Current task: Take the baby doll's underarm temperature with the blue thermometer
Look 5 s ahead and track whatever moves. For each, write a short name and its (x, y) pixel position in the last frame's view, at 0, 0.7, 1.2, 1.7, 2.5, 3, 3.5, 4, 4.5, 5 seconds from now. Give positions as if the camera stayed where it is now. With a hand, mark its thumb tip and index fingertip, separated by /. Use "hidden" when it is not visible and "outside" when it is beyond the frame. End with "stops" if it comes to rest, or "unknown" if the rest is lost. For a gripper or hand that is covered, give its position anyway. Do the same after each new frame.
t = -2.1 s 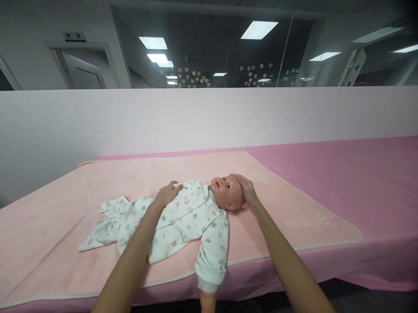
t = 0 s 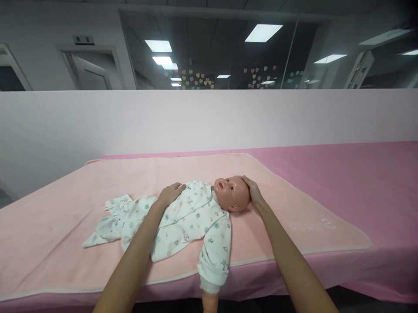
thermometer with blue cap: hidden hidden hidden hidden hidden hidden (191, 174) (258, 222) stops
white patterned baby onesie: (180, 221) (180, 221) (180, 221) (180, 221) (181, 223) (178, 223) (176, 223) (174, 223) stops
left hand: (185, 185)/(184, 188) (185, 184)/(184, 187) (185, 185)/(184, 188) (184, 183)/(184, 184) (194, 180)/(196, 183) (192, 180)/(194, 181) (194, 182)/(194, 185) (201, 188)/(197, 198) (200, 188)/(202, 185) (205, 191)/(207, 193)
right hand: (245, 175)/(238, 177) (241, 177)/(230, 183) (241, 176)/(232, 182) (245, 176)/(239, 177) (241, 179)/(237, 180) (204, 187)/(202, 189) (220, 169)/(214, 177) (275, 225)/(270, 226) (208, 199)/(204, 189) (211, 198)/(204, 195)

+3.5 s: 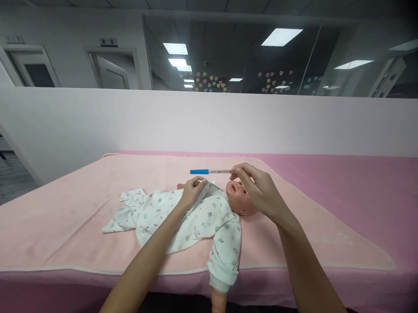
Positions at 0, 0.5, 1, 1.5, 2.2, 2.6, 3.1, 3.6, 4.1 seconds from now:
thermometer with blue cap: (213, 171) (269, 226) stops
left hand: (207, 181)/(207, 184) (214, 187)/(209, 196) (213, 186)/(214, 185) (218, 190)/(219, 192) (219, 193)/(223, 194) (218, 191)/(221, 191) (218, 196)/(221, 193) (215, 195)/(220, 195) (214, 196)/(219, 188)
right hand: (239, 169)/(232, 177) (287, 231)/(281, 231) (220, 198)/(216, 188) (223, 197)/(216, 194) (222, 198)/(217, 197) (220, 197)/(217, 194) (220, 197)/(218, 194) (221, 197)/(217, 196) (217, 198)/(215, 194)

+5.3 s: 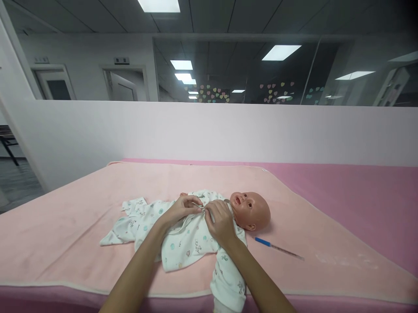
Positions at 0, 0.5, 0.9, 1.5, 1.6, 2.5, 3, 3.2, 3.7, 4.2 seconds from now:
left hand: (203, 211)/(203, 207) (205, 215)/(203, 212) (203, 214)/(203, 208) (202, 215)/(204, 210) (203, 214)/(205, 210) (199, 212)/(201, 205) (191, 223)/(199, 207) (182, 218)/(185, 211) (181, 216)/(185, 218) (189, 220)/(188, 224)
right hand: (209, 211)/(204, 212) (208, 211)/(204, 213) (207, 211)/(206, 213) (207, 211)/(206, 214) (208, 212)/(205, 214) (200, 216)/(201, 214) (206, 213)/(201, 211) (192, 218)/(191, 220) stops

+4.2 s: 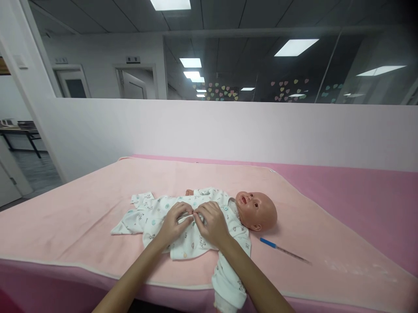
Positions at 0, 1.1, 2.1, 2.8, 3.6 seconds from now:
left hand: (194, 216)/(193, 219) (189, 224)/(193, 217) (194, 219)/(195, 219) (192, 220)/(192, 223) (190, 221)/(191, 224)
right hand: (197, 214)/(195, 217) (198, 218)/(197, 220) (203, 212)/(198, 212) (305, 257)/(300, 258) (282, 232)/(285, 248)

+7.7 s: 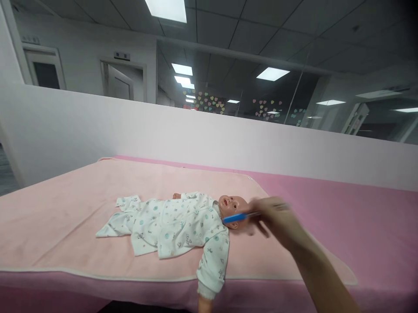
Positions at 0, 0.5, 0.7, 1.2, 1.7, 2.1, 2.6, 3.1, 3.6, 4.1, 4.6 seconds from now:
thermometer with blue cap: (251, 214) (251, 229) (251, 237) (249, 244) stops
right hand: (256, 202)/(244, 224) (241, 222)/(242, 239) (245, 232)/(245, 239) (252, 250)/(244, 239) (210, 209)/(202, 196) (213, 208)/(207, 198) (215, 209)/(206, 199) (202, 214)/(195, 211) stops

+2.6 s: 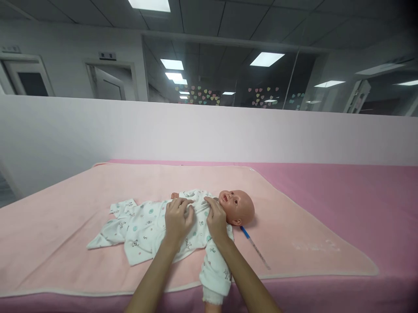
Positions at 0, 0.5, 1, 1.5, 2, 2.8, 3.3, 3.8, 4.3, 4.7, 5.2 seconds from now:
left hand: (190, 208)/(194, 205) (192, 217)/(194, 216) (192, 217)/(193, 214) (192, 216)/(193, 212) (192, 216)/(193, 212) (192, 216)/(192, 212) (192, 213)/(191, 214) (180, 222)/(181, 225) (174, 225)/(176, 227) (179, 227)/(180, 224) (177, 226)/(180, 225)
right hand: (214, 209)/(204, 200) (200, 217)/(192, 214) (198, 215)/(192, 214) (198, 214)/(192, 214) (198, 214)/(193, 215) (198, 214)/(194, 216) (198, 214)/(195, 216) stops

